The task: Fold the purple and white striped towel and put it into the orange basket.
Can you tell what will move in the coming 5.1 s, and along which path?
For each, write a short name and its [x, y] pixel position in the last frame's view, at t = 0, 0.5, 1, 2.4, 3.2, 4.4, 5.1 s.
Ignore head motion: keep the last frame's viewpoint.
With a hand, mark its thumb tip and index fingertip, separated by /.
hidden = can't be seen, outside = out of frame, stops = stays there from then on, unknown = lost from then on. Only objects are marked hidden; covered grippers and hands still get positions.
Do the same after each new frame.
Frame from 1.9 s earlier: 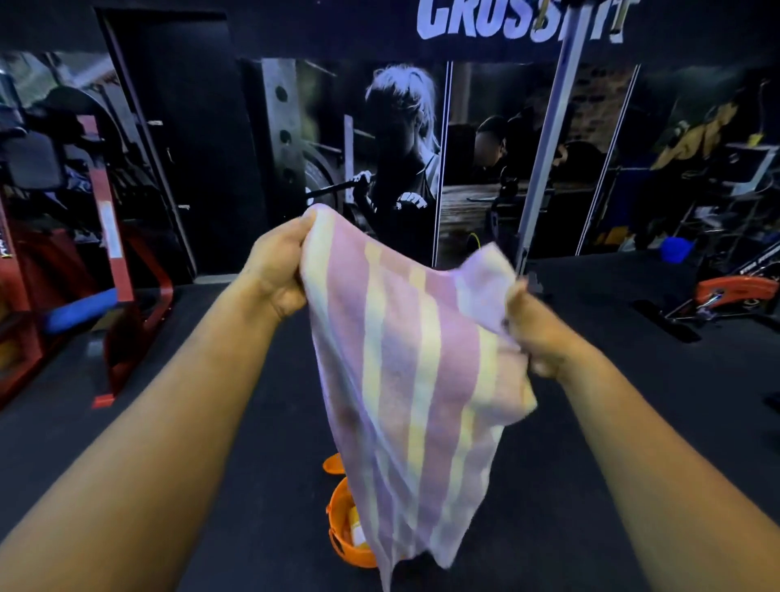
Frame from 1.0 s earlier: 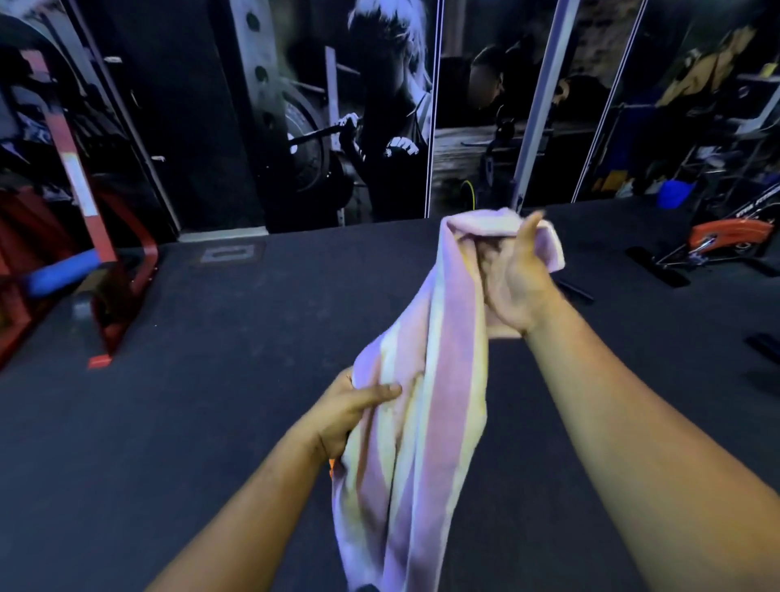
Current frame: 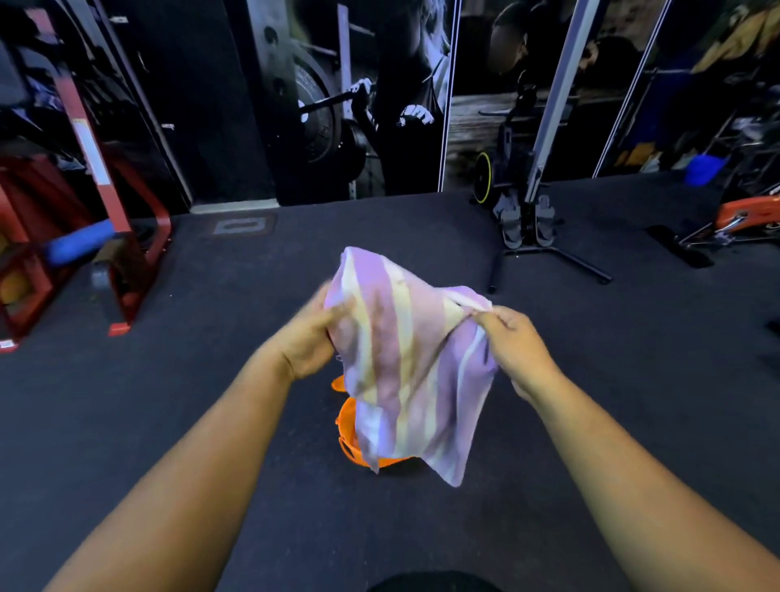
wide-striped purple and white towel: [408, 360] [404, 378] [393, 375] [405, 384] [403, 358] [423, 321] [391, 412]
left hand: [370, 312]/[379, 310] [350, 281]/[348, 287] [313, 257]/[323, 270] [332, 286]/[333, 297] [321, 295]/[318, 266] [335, 220]/[332, 194] [351, 352]/[353, 354]
right hand: [475, 316]/[481, 333] [521, 298]/[518, 314] [496, 299]/[486, 281] [496, 291]/[497, 293] [515, 295]/[522, 298] [567, 211]/[562, 214] [474, 358]/[469, 355]

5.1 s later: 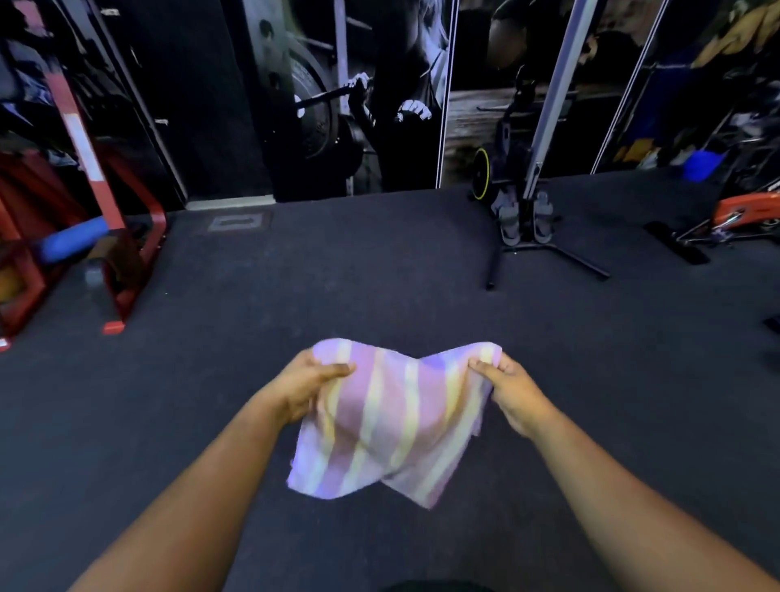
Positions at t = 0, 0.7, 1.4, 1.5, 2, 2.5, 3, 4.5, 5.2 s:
wide-striped purple and white towel: [390, 415] [421, 364] [418, 339] [423, 326] [463, 350] [434, 365] [410, 351] [388, 274] [388, 397]
left hand: [350, 354]/[351, 356] [341, 308]/[331, 309] [348, 298]/[332, 289] [354, 289]/[338, 284] [396, 324]/[388, 309] [369, 304]/[370, 311] [342, 328]/[311, 300] [337, 272]/[333, 279] [349, 400]/[349, 407]
right hand: [474, 360]/[469, 357] [503, 326]/[517, 317] [516, 314]/[517, 302] [524, 303]/[530, 294] [567, 249]/[562, 250] [505, 352]/[502, 347] [474, 328]/[481, 293] [437, 268]/[435, 260] [418, 378]/[423, 380]

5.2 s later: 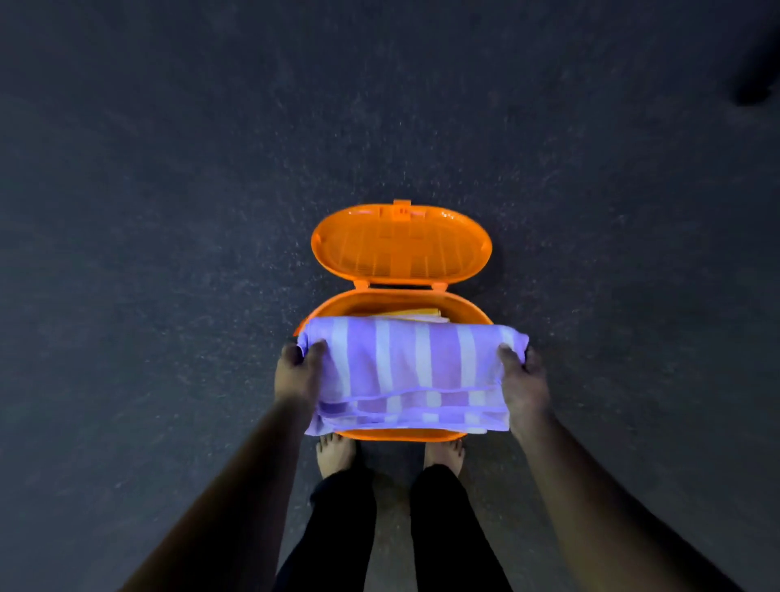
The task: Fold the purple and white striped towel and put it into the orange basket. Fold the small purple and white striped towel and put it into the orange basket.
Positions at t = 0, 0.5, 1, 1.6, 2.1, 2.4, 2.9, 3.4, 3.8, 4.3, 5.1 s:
wide-striped purple and white towel: [408, 373] [401, 357] [400, 356] [391, 369] stops
left hand: [319, 343]/[317, 354] [342, 345]/[323, 329] [394, 370]/[381, 335] [392, 412]/[353, 358] unknown
right hand: [497, 346]/[505, 342] [464, 341]/[483, 339] [409, 368]/[427, 332] [415, 406]/[447, 359] outside unknown

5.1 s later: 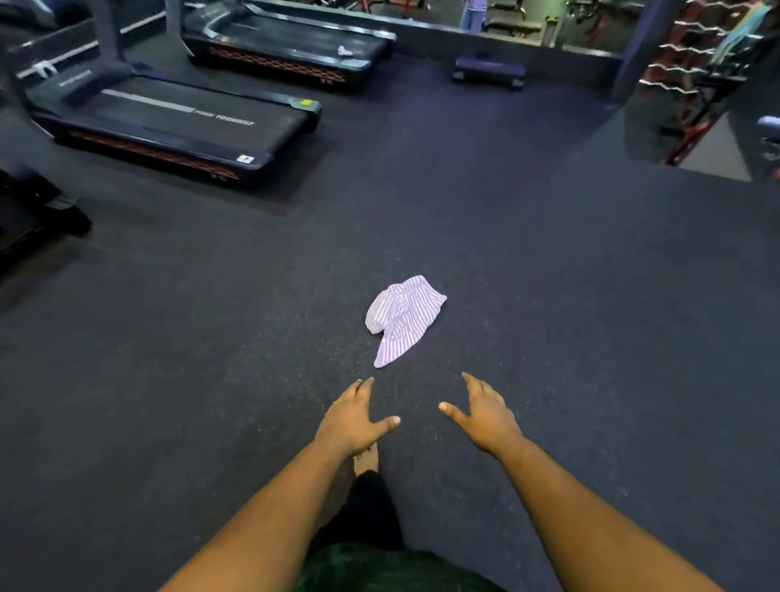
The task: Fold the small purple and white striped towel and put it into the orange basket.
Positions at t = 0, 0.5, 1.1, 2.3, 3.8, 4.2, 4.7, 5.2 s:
thin-striped purple and white towel: [406, 315] [406, 315] [406, 315] [415, 246] outside hidden hidden hidden
left hand: [399, 416]/[366, 375] [384, 292]/[362, 277] [382, 318]/[364, 316] [402, 258]/[395, 253] unknown
right hand: [441, 400]/[468, 371] [405, 286]/[424, 275] [396, 315]/[402, 320] [430, 262]/[433, 273] unknown

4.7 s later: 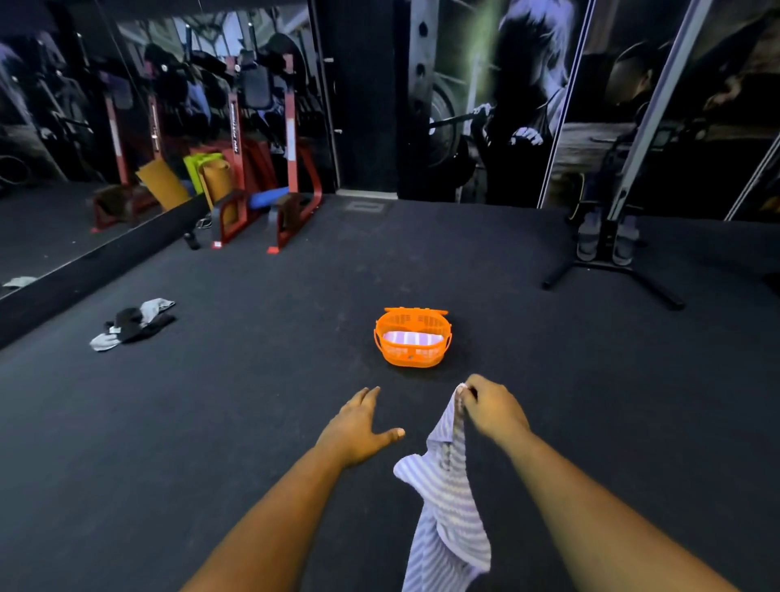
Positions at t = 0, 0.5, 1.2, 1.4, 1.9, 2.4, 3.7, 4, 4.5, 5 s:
thin-striped purple and white towel: [446, 500] [452, 383] [438, 263] [443, 238] [445, 233] [460, 226] [440, 230] [439, 226] [439, 232] [438, 238]
left hand: [404, 426]/[375, 380] [417, 333]/[399, 309] [428, 223]/[429, 227] [429, 197]/[432, 200] [439, 213]/[433, 201] [435, 226]/[433, 223] [409, 231]/[407, 228] [410, 212]/[409, 220] [405, 223]/[407, 214] [425, 219]/[423, 214]
right hand: [465, 383]/[471, 397] [461, 318]/[467, 327] [436, 232]/[443, 232] [447, 233]/[460, 235] [453, 216]/[458, 211] [457, 183]/[453, 184] [453, 196]/[459, 201] [448, 205]/[453, 199] [452, 213]/[457, 213] [444, 222]/[439, 219]

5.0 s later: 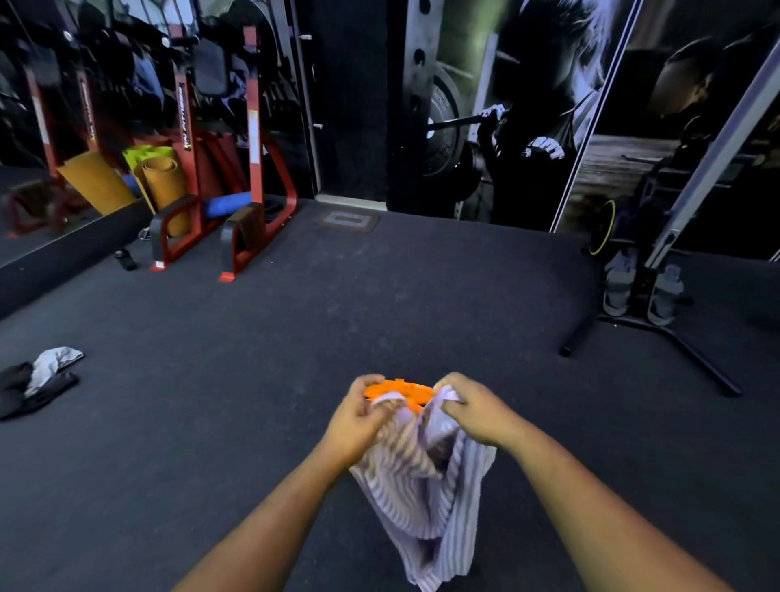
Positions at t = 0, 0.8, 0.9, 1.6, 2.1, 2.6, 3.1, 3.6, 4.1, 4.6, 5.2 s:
thin-striped purple and white towel: [424, 478] [406, 471] [410, 475] [412, 493] [411, 503] [419, 455] [377, 384] [408, 368] [436, 384] [430, 349] [432, 391]
left hand: [399, 408]/[397, 387] [365, 382]/[356, 385] [357, 384]/[349, 399] [392, 395]/[400, 404] [409, 406]/[416, 406] [401, 327]/[411, 324] [296, 274]/[307, 267] [299, 231]/[308, 239] [398, 255]/[406, 275] [391, 239]/[389, 246] [404, 390]/[404, 402]
right hand: [438, 407]/[429, 402] [458, 398]/[451, 403] [461, 403]/[456, 411] [423, 392]/[429, 415] [409, 416]/[408, 425] [414, 371]/[416, 370] [507, 355]/[514, 348] [544, 232]/[552, 242] [542, 289]/[551, 277] [432, 361]/[434, 345] [475, 306]/[465, 318]

